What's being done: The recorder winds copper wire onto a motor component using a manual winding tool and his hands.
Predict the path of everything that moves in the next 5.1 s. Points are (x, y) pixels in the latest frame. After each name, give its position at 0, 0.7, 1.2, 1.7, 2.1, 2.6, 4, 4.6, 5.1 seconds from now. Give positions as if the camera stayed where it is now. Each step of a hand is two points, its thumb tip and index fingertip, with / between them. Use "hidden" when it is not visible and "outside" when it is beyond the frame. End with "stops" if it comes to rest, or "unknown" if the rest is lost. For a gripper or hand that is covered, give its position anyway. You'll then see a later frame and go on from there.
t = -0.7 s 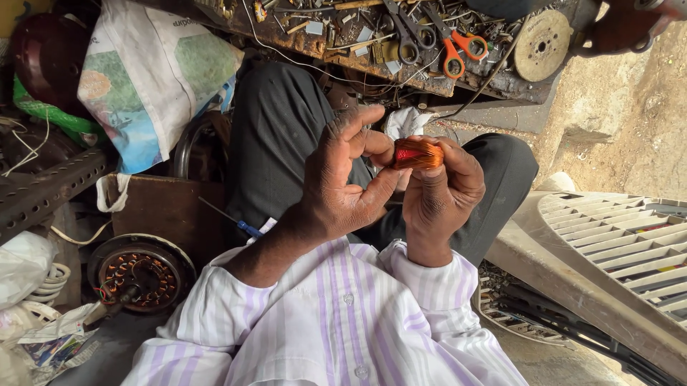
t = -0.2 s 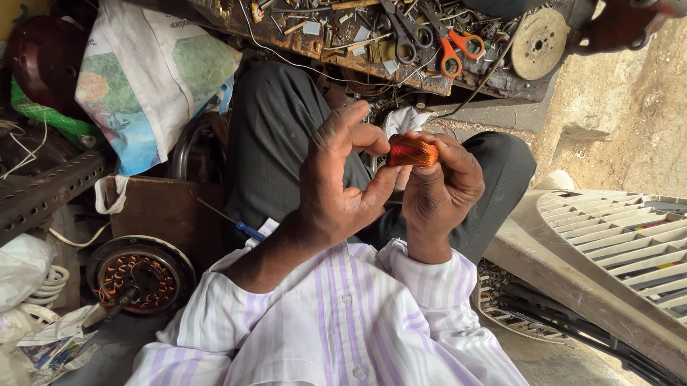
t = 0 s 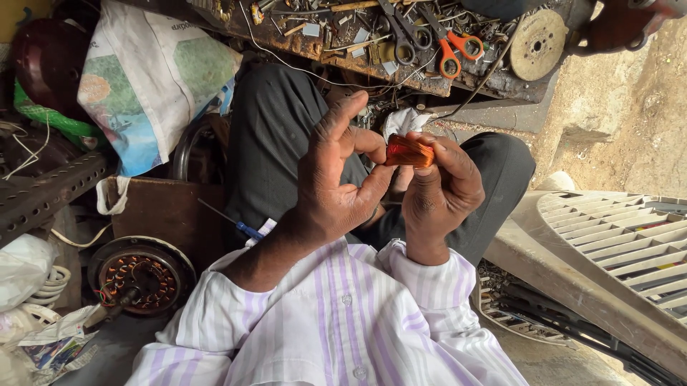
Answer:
copper wire coil with red insulation: (409, 151) (394, 147) (396, 144) (404, 146) (409, 146) (417, 152) (407, 154) (404, 147) (393, 141)
left hand: (392, 160)/(359, 96) (373, 151)/(369, 91) (383, 153)/(339, 88) (391, 156)/(357, 105) (396, 165)/(365, 107) (404, 157)/(392, 114) (389, 154)/(374, 94) (383, 151)/(392, 142) (388, 150)/(387, 116)
right hand: (420, 164)/(434, 150) (408, 163)/(421, 148) (408, 160)/(422, 146) (415, 161)/(428, 147) (427, 157)/(435, 139) (422, 159)/(413, 138) (419, 154)/(409, 133) (416, 148)/(403, 125) (416, 144)/(410, 126)

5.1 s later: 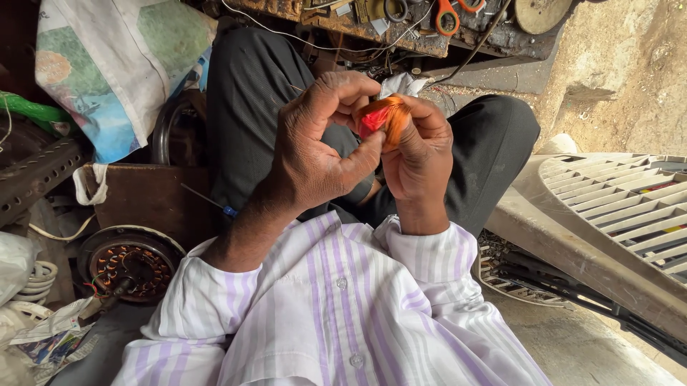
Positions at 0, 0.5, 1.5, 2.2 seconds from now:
copper wire coil with red insulation: (383, 119) (367, 120) (357, 124) (347, 114)
left hand: (378, 130)/(374, 91) (350, 119)/(345, 75) (332, 111)/(339, 79) (327, 108)/(329, 75)
right hand: (409, 121)/(402, 101) (398, 119)/(380, 109) (384, 121)/(370, 122) (360, 125)/(354, 119)

